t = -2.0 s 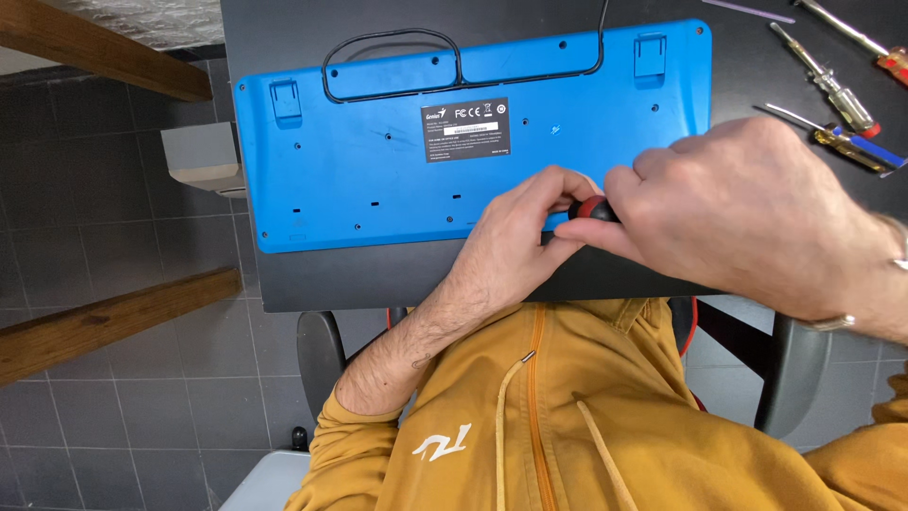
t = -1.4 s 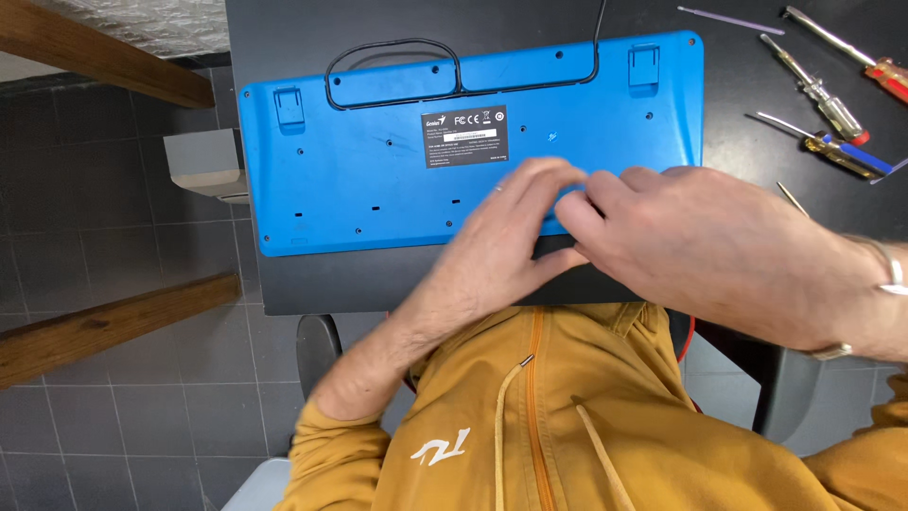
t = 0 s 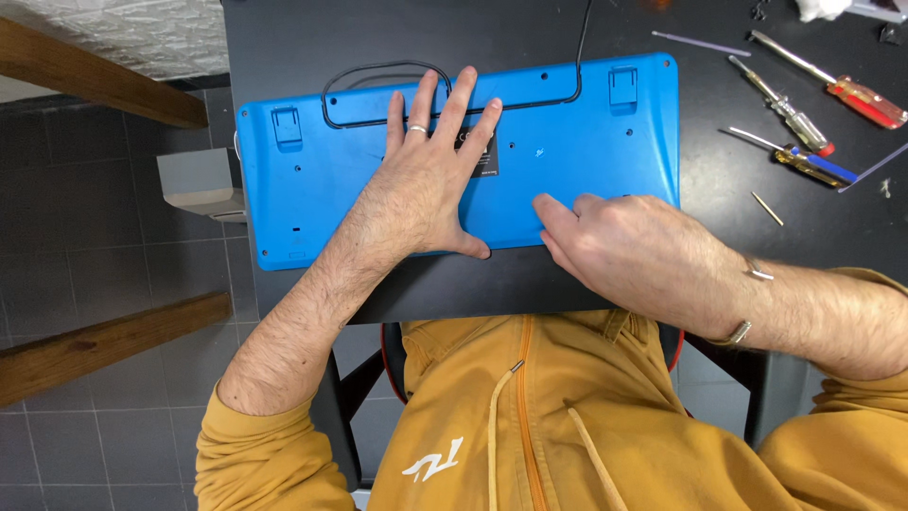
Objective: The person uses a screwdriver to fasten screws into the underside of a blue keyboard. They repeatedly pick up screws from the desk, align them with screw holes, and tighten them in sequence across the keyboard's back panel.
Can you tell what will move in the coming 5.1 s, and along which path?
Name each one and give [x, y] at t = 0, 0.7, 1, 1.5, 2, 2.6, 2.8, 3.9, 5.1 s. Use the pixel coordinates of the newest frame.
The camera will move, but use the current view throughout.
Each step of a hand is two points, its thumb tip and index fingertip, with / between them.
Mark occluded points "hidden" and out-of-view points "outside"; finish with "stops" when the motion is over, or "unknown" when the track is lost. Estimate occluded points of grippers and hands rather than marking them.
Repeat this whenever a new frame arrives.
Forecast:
red and black handled screwdriver: hidden hidden [663, 191] [772, 254] [682, 297] [691, 291] [677, 285] [483, 344] [489, 247]
small dark screw: hidden hidden hidden hidden hidden hidden hidden [432, 336] [426, 211]
left hand: [485, 262]/[495, 101] [479, 263]/[498, 100] [545, 173]/[539, 27] outside outside outside [623, 122]/[653, 140] [436, 341]/[423, 331] [434, 227]/[419, 206]
right hand: [546, 238]/[568, 228] [555, 231]/[587, 226] [643, 213]/[639, 168] [701, 249]/[755, 262] [635, 289]/[678, 295] [640, 286]/[686, 296] [630, 283]/[668, 292] [472, 348]/[465, 327] [480, 260]/[479, 234]

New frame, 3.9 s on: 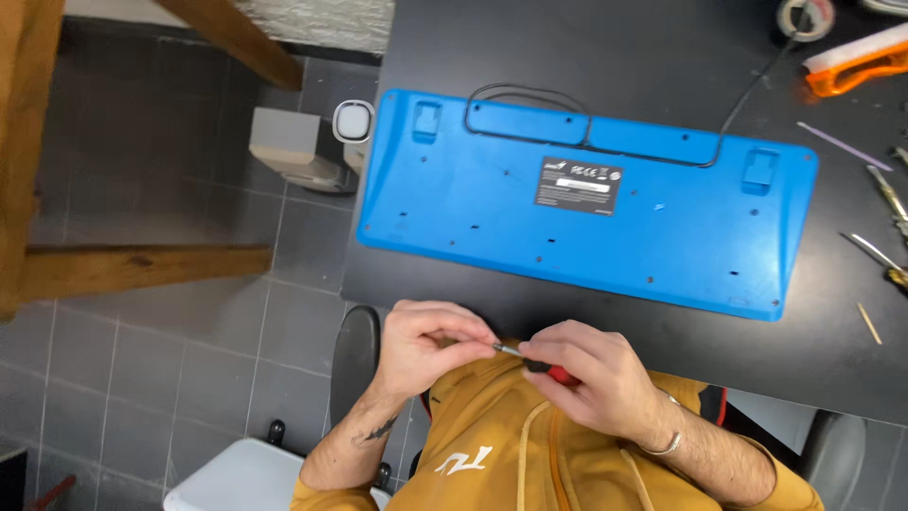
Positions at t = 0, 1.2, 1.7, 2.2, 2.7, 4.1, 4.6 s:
red and black handled screwdriver: [542, 366] [577, 276] [574, 287] [599, 304] [600, 252] [470, 95] [439, 71]
small dark screw: [497, 345] [539, 227] [525, 228] [534, 241] [519, 214] hidden hidden
left hand: [499, 350]/[489, 338] [543, 244]/[533, 221] [530, 237]/[519, 220] [535, 251]/[528, 231] [519, 223]/[513, 210] [465, 142]/[450, 61] [470, 113]/[467, 60]
right hand: [529, 368]/[529, 346] [565, 286]/[570, 262] [560, 303]/[562, 264] [586, 327]/[585, 277] [595, 279]/[594, 240] [472, 93]/[473, 83] [437, 89]/[477, 69]

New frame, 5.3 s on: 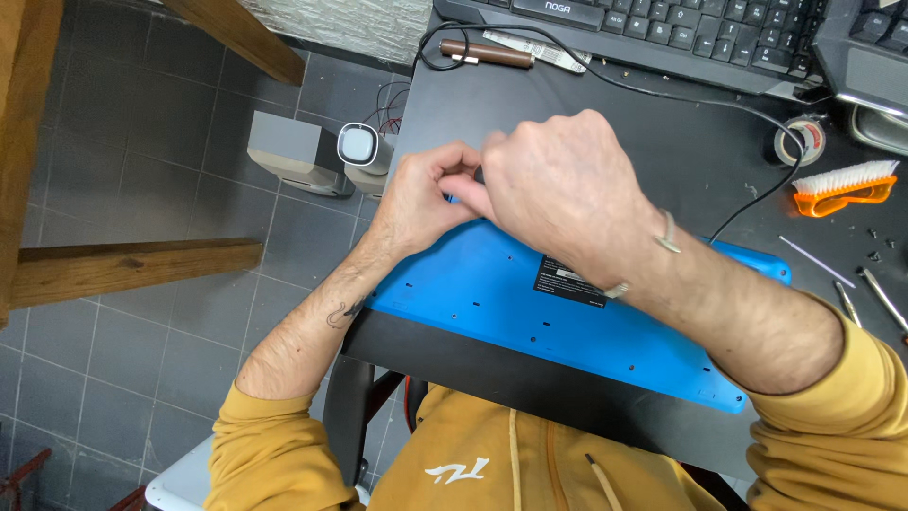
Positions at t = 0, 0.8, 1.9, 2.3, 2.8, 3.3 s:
left hand: [484, 204]/[489, 181] [493, 218]/[495, 174] [498, 280]/[470, 193] stops
right hand: [448, 187]/[527, 191] [495, 196]/[508, 180] [471, 210]/[483, 193] [465, 203]/[489, 198] [475, 184]/[484, 168] [480, 181]/[504, 184]

